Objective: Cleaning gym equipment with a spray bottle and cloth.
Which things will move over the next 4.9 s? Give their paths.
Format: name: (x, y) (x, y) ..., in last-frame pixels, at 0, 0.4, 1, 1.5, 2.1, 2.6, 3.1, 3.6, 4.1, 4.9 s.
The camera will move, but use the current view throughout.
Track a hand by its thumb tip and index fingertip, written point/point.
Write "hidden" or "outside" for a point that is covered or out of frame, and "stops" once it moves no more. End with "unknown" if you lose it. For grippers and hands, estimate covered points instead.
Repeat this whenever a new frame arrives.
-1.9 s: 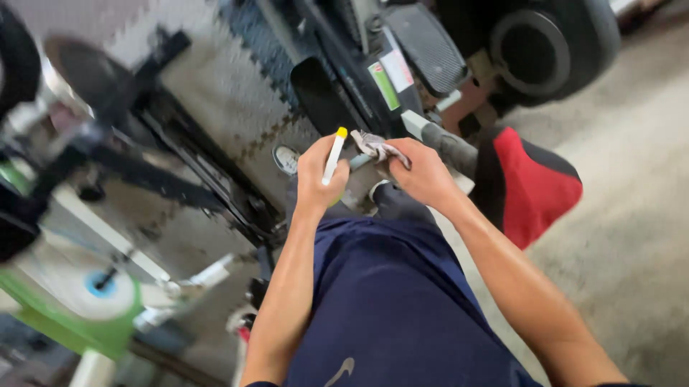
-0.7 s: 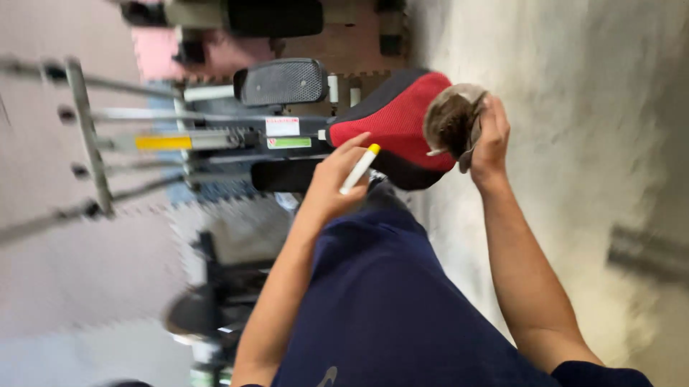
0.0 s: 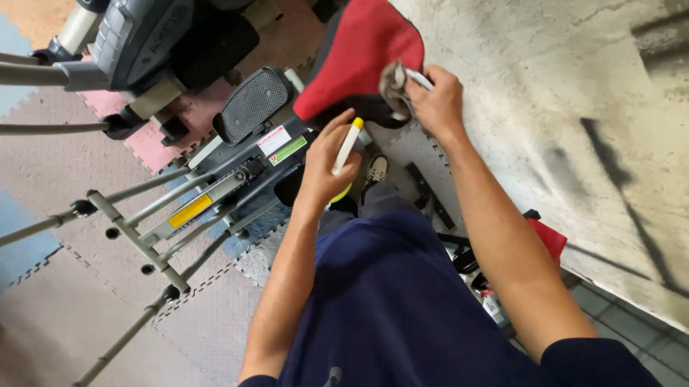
yellow-green spray bottle with white trigger head: (342, 167) (349, 163) (346, 147) (345, 144) (308, 142) (305, 152) (304, 151) (300, 151) (301, 151) (306, 153)
grey-brown cleaning cloth: (398, 90) (355, 80) (403, 58) (405, 61) (436, 90) (354, 37) (345, 71) (341, 10) (380, 34) (342, 15)
red and black saddle cover: (361, 59) (326, 51) (280, 111) (296, 89) (299, 56) (296, 50) (265, 81) (265, 77) (278, 71) (278, 72)
left hand: (352, 158)/(354, 132) (359, 149)/(360, 136) (347, 128)/(322, 95) (354, 127)/(346, 117) (324, 131)/(325, 115) (317, 136)/(315, 100) (312, 138)/(297, 99) (307, 134)/(296, 99) (310, 133)/(307, 98) (315, 135)/(307, 98)
right hand: (409, 76)/(420, 86) (362, 51)/(351, 54) (412, 54)/(410, 41) (411, 58)/(407, 55) (433, 97)/(441, 87) (341, 54)/(335, 24) (320, 91)/(313, 79) (309, 33)/(323, 26) (386, 28)/(389, 10) (343, 2)/outside

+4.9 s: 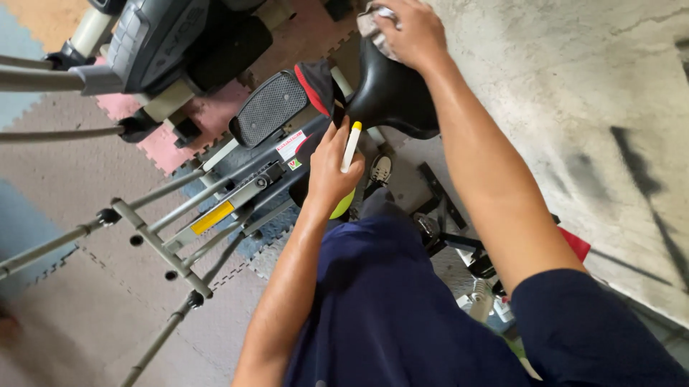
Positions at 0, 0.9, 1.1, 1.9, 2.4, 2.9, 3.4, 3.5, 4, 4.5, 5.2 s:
yellow-green spray bottle with white trigger head: (346, 172) (311, 197) (306, 205) (410, 175) (394, 189) (377, 176) (356, 187) (355, 188) (376, 198) (389, 176) (371, 161)
grey-brown cleaning cloth: (379, 28) (346, 114) (355, 111) (460, 120) (462, 103) (472, 136) (439, 164) (428, 177) (434, 208) (414, 185) (390, 137)
red and black saddle cover: (317, 90) (289, 121) (281, 134) (393, 73) (380, 77) (400, 80) (397, 90) stops
left hand: (355, 154)/(348, 117) (320, 180)/(310, 141) (315, 188)/(306, 149) (427, 166)/(427, 135) (406, 177)/(398, 141) (384, 161)/(372, 121) (367, 179)/(372, 159) (365, 183)/(371, 164) (390, 189)/(388, 171) (395, 169)/(392, 154) (375, 156)/(376, 144)
right hand: (381, 16)/(383, 5) (331, 130)/(322, 111) (357, 128)/(343, 107) (479, 104)/(472, 87) (446, 80)/(444, 34) (461, 112)/(463, 88) (452, 142)/(458, 130) (443, 157)/(445, 148) (447, 192)/(442, 187) (425, 176)/(418, 173) (390, 141)/(391, 135)

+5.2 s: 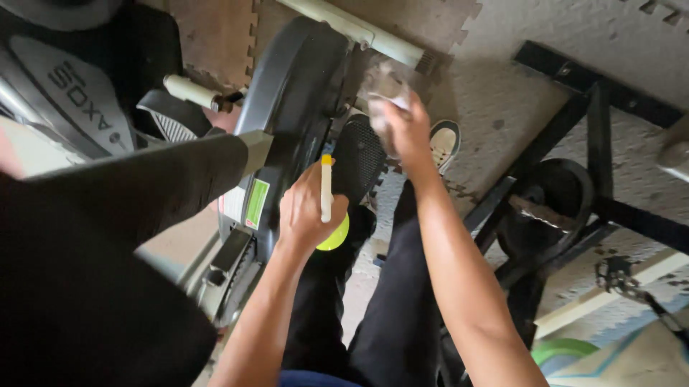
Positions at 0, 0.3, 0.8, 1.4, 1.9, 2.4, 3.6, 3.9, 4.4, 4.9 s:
yellow-green spray bottle with white trigger head: (329, 209) (319, 212) (318, 217) (342, 175) (347, 160) (382, 141) (378, 118) (379, 115) (380, 116) (380, 122)
grey-brown cleaning cloth: (385, 95) (310, 61) (306, 62) (338, 80) (346, 83) (392, 45) (372, 31) (373, 30) (375, 31) (403, 47)
left hand: (335, 194)/(330, 163) (325, 204)/(321, 168) (322, 211)/(324, 181) (349, 168)/(345, 136) (353, 153)/(348, 124) (388, 132)/(388, 111) (383, 107)/(386, 97) (384, 105)/(388, 87) (385, 105)/(389, 85) (385, 110)/(388, 97)
right hand: (385, 105)/(388, 86) (310, 90)/(309, 60) (314, 84)/(309, 57) (335, 98)/(340, 80) (351, 68)/(347, 74) (403, 69)/(395, 44) (373, 49)/(355, 36) (360, 49)/(353, 36) (368, 47)/(358, 29) (395, 61)/(393, 40)

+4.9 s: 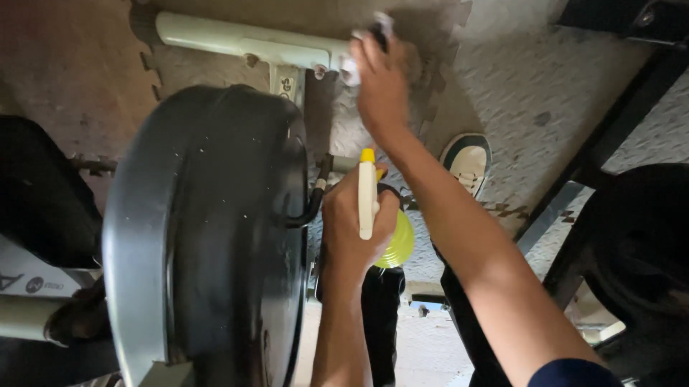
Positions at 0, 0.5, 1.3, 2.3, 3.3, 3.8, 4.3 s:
yellow-green spray bottle with white trigger head: (379, 215) (398, 292) (351, 337) outside (363, 373) (351, 353) (348, 365)
grey-brown cleaning cloth: (375, 49) (331, 170) (345, 160) (365, 203) (364, 242) (345, 249) (378, 238)
left hand: (383, 192)/(381, 163) (409, 270)/(404, 236) (365, 308)/(358, 276) outside/(373, 359) (376, 354)/(369, 318) (363, 335)/(358, 304) (355, 349)/(352, 318)
right hand: (368, 74)/(355, 42) (347, 162)/(337, 148) (352, 178)/(353, 157) (382, 221)/(378, 198) (390, 265)/(388, 238) (350, 279)/(337, 254) (383, 258)/(385, 239)

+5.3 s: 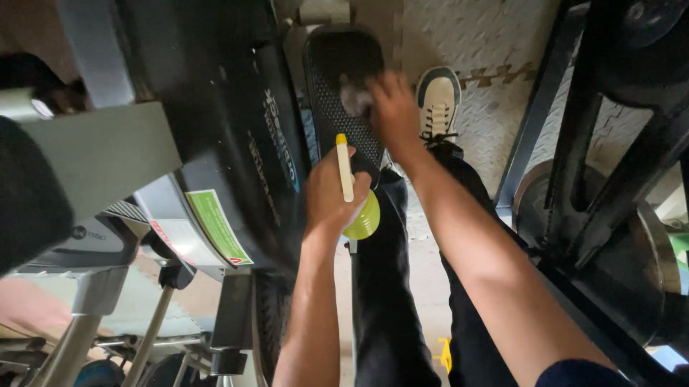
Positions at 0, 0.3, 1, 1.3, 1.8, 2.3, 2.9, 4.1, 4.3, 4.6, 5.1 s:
yellow-green spray bottle with white trigger head: (354, 193) (352, 202) (341, 217) (344, 218) (339, 224) (313, 344) outside hidden hidden hidden hidden
grey-brown cleaning cloth: (361, 95) (369, 133) (330, 145) (328, 95) (369, 156) (196, 117) (197, 267) hidden hidden hidden hidden
left hand: (357, 174)/(348, 148) (361, 181)/(354, 159) (345, 198)/(339, 179) (346, 198)/(339, 177) (346, 203)/(338, 182) (315, 321)/(310, 282) outside unknown
right hand: (379, 108)/(370, 86) (376, 147)/(368, 128) (339, 163)/(325, 145) (340, 107)/(330, 97) (373, 162)/(369, 152) (224, 157)/(217, 80) (239, 269)/(177, 263) unknown

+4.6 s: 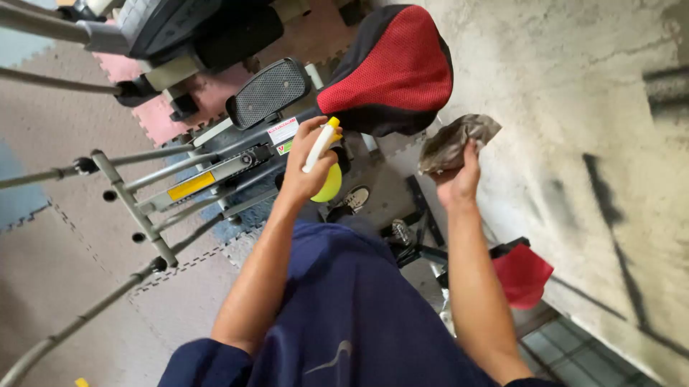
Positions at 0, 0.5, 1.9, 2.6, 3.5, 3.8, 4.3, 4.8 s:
yellow-green spray bottle with white trigger head: (324, 163) (324, 161) (354, 124) (384, 166) (347, 213) (267, 295) outside outside
grey-brown cleaning cloth: (456, 143) (476, 88) (445, 62) (475, 124) (383, 93) (274, 219) (181, 328) (153, 311)
red and black saddle cover: (390, 71) (390, 71) (391, 73) (424, 127) (396, 148) stops
black and grey elliptical trainer with saddle: (284, 138) (284, 138) (293, 138) (306, 152) (303, 158) stops
left hand: (331, 158)/(336, 132) (332, 156)/(338, 127) (348, 112)/(353, 91) (383, 156)/(383, 135) (346, 202)/(324, 178) (262, 288)/(244, 269) outside outside
right hand: (471, 139)/(456, 130) (492, 72)/(482, 66) (427, 62)/(413, 63) (458, 121)/(443, 119) (388, 108)/(380, 78) (286, 225)/(265, 215) (201, 326)/(177, 327) (168, 313)/(165, 310)

